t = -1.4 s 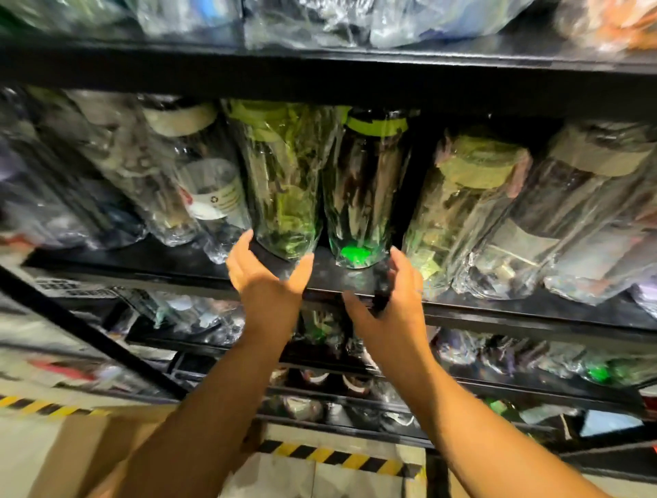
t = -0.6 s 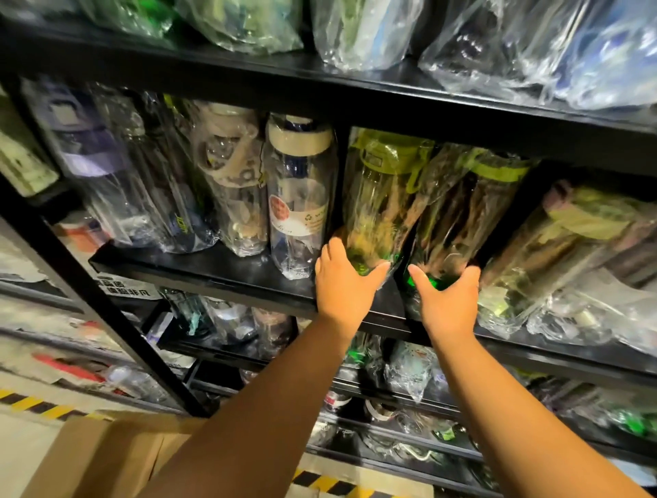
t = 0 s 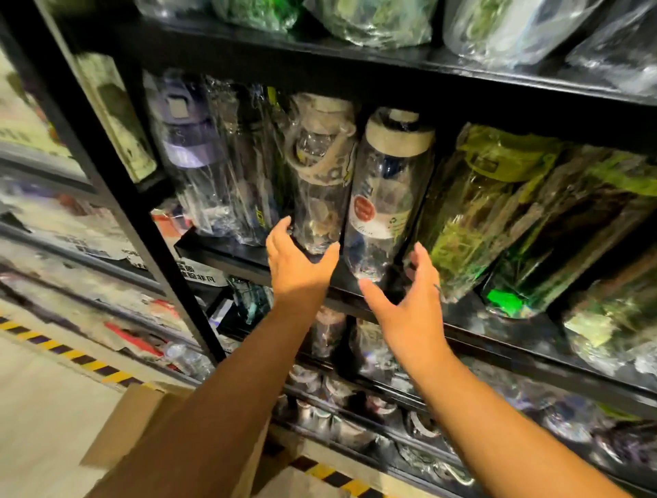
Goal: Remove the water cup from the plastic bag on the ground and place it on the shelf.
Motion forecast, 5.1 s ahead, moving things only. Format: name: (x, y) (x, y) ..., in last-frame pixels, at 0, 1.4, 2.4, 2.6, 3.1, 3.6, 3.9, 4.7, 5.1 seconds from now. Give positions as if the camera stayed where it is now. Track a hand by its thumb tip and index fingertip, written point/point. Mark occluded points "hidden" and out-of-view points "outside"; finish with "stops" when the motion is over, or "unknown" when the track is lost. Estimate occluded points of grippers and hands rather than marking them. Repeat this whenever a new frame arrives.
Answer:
wrapped purple bottle with lime handle: hidden hidden (588, 415) (588, 415) (588, 415) (588, 415) (588, 415) (588, 415) (605, 410)
wrapped teal cartoon bottle: (475, 386) (475, 386) (475, 386) (475, 386) (480, 376) (484, 375) (486, 373) (487, 382) (487, 382)
wrapped dark bottle with green base: hidden hidden (428, 363) (428, 363) (418, 352) (418, 350) (417, 351) stops
clear bottle with beige loop handle: (320, 173) (322, 173) (297, 219) (297, 219) hidden hidden hidden hidden hidden
clear bottle with cream lid and red label: (382, 195) (385, 188) (367, 228) (367, 228) (367, 228) hidden hidden hidden hidden
left hand: (337, 242)/(293, 219) (328, 259)/(285, 225) (420, 412)/(390, 366) (446, 387)/(393, 349) (439, 372)/(403, 356) (434, 372)/(404, 359) (431, 379)/(403, 358) (568, 478)/(531, 423) (615, 439)/(560, 410)
right hand: (361, 277)/(414, 242) (354, 259)/(401, 242) (455, 421)/(478, 391) (474, 408)/(504, 391) (461, 380)/(506, 393) (465, 384)/(490, 388) (462, 387)/(489, 387) outside outside

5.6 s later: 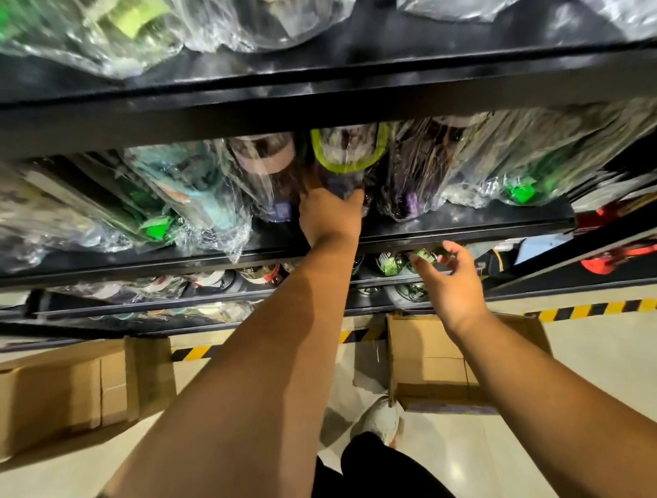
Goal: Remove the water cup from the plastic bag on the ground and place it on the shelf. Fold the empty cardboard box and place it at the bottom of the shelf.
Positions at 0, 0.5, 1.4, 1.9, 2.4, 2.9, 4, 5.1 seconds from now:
purple and brown banana cardboard box: (452, 362) (452, 362) (452, 362) (452, 362) (452, 362) (452, 362) (460, 350) (364, 352)
wrapped purple bottle with lime handle: (344, 164) (346, 158) (347, 165) (348, 179) (348, 179) hidden hidden hidden
wrapped dark purple bottle: (419, 169) (419, 169) (427, 159) (409, 176) (409, 176) (409, 176) hidden hidden
left hand: (360, 185)/(331, 196) (372, 178)/(345, 196) (371, 199)/(320, 187) (378, 308)/(344, 249) (490, 408)/(502, 329) (613, 425)/(600, 363) (537, 401)/(524, 368) (376, 362)/(346, 348)
right hand: (415, 255)/(440, 244) (413, 227)/(442, 215) (391, 193)/(435, 182) (416, 291)/(456, 249) (550, 422)/(615, 388) outside (562, 407)/(555, 398) (423, 389)/(443, 359)

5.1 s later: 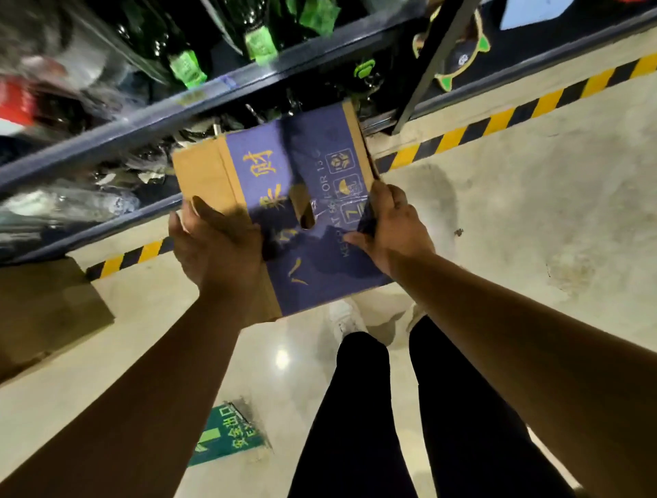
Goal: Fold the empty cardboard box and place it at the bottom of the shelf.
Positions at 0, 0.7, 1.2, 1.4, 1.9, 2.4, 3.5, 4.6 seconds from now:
purple and brown banana cardboard box: (282, 211) (269, 218) (290, 213) (312, 220) (299, 229) (311, 227) (280, 239) (405, 233)
left hand: (244, 212)/(200, 205) (384, 222)/(306, 186) (399, 217)/(336, 165) (410, 241)/(358, 191) (417, 245)/(360, 210) (413, 245)/(355, 209) (391, 214)/(353, 160) (324, 234)/(327, 199)
right hand: (343, 236)/(373, 185) (407, 253)/(426, 228) (475, 269)/(477, 265) (472, 280)/(481, 299) (397, 247)/(392, 233) (417, 240)/(416, 227) (456, 257)/(446, 252) (493, 258)/(515, 239)

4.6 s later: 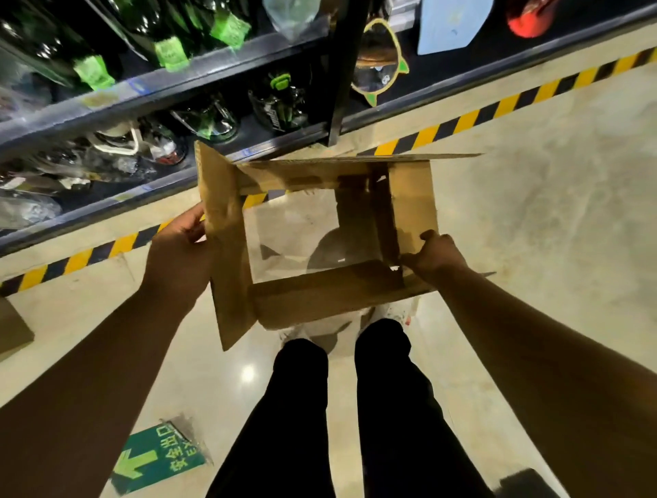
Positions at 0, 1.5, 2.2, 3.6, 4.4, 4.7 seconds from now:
purple and brown banana cardboard box: (323, 236) (327, 237) (329, 227) (201, 291) (158, 234) (157, 214)
left hand: (225, 235)/(226, 200) (252, 233)/(245, 238) (304, 236)/(269, 194) outside outside outside
right hand: (400, 258)/(422, 240) (443, 242)/(425, 227) (411, 243)/(403, 236) (112, 333)/(107, 334) (42, 237)/(48, 229) (41, 207)/(38, 191)

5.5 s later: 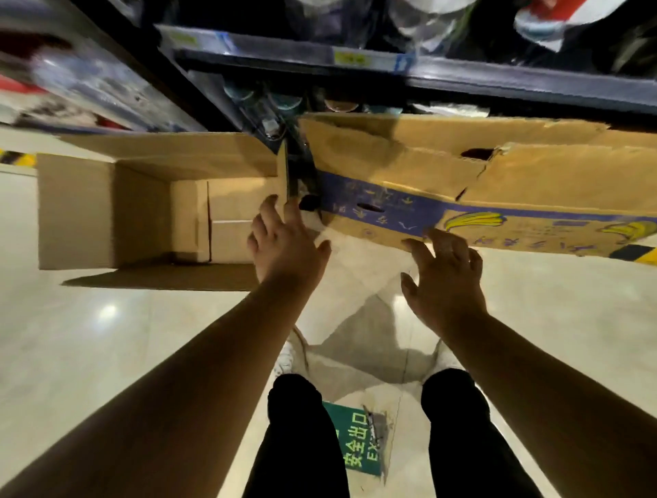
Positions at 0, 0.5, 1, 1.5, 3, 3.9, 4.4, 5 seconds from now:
brown cardboard box with green print: (174, 211) (154, 208) (77, 217) (218, 297) (238, 281) (256, 286) (248, 306) (174, 325)
left hand: (327, 235)/(286, 197) (253, 248)/(258, 239) (87, 255)/(99, 242) (46, 371)/(70, 339) (324, 391)/(276, 303) (323, 384)/(275, 300) (405, 327)/(351, 265) (210, 294)/(221, 294)
right hand: (403, 286)/(410, 247) (353, 296)/(364, 272) (269, 283)/(286, 249) (308, 369)/(334, 313) (326, 306)/(332, 315) (365, 347)/(380, 337) (350, 385)/(352, 374) (296, 411)/(325, 376)

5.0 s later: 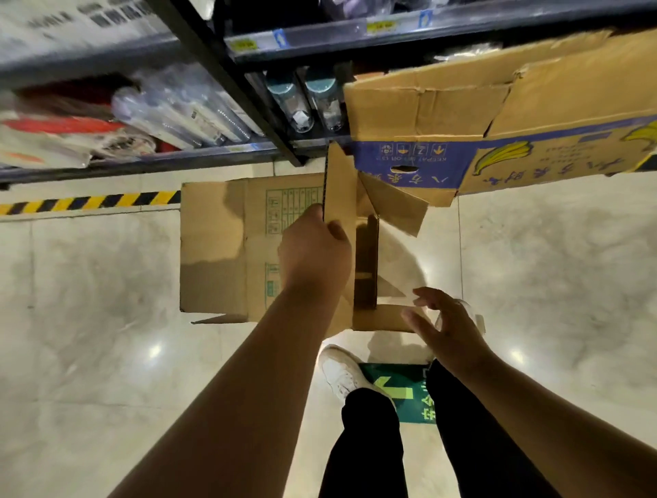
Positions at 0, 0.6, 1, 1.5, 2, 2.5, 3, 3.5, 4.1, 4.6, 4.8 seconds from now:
brown cardboard box with green print: (298, 246) (200, 286) (181, 306) (344, 285) (364, 304) (369, 299) (373, 280) (388, 289) (380, 236) (432, 221) (476, 198)
left hand: (322, 216)/(328, 218) (82, 270)/(88, 260) (74, 304)/(78, 282) (255, 324)/(235, 301) (291, 349)/(257, 315) (288, 334)/(254, 308) (293, 294)/(272, 274) (331, 311)/(318, 303) (376, 246)/(361, 247) (428, 237)/(394, 199) (434, 201)/(420, 146)
right hand: (401, 310)/(411, 291) (293, 357)/(292, 333) (254, 363)/(249, 357) (312, 373)/(321, 360) (425, 292)/(454, 251) (433, 300)/(461, 234) (493, 284)/(486, 239) (515, 286)/(490, 243) (480, 342)/(483, 271) (539, 242)/(529, 241) (590, 208)/(584, 210)

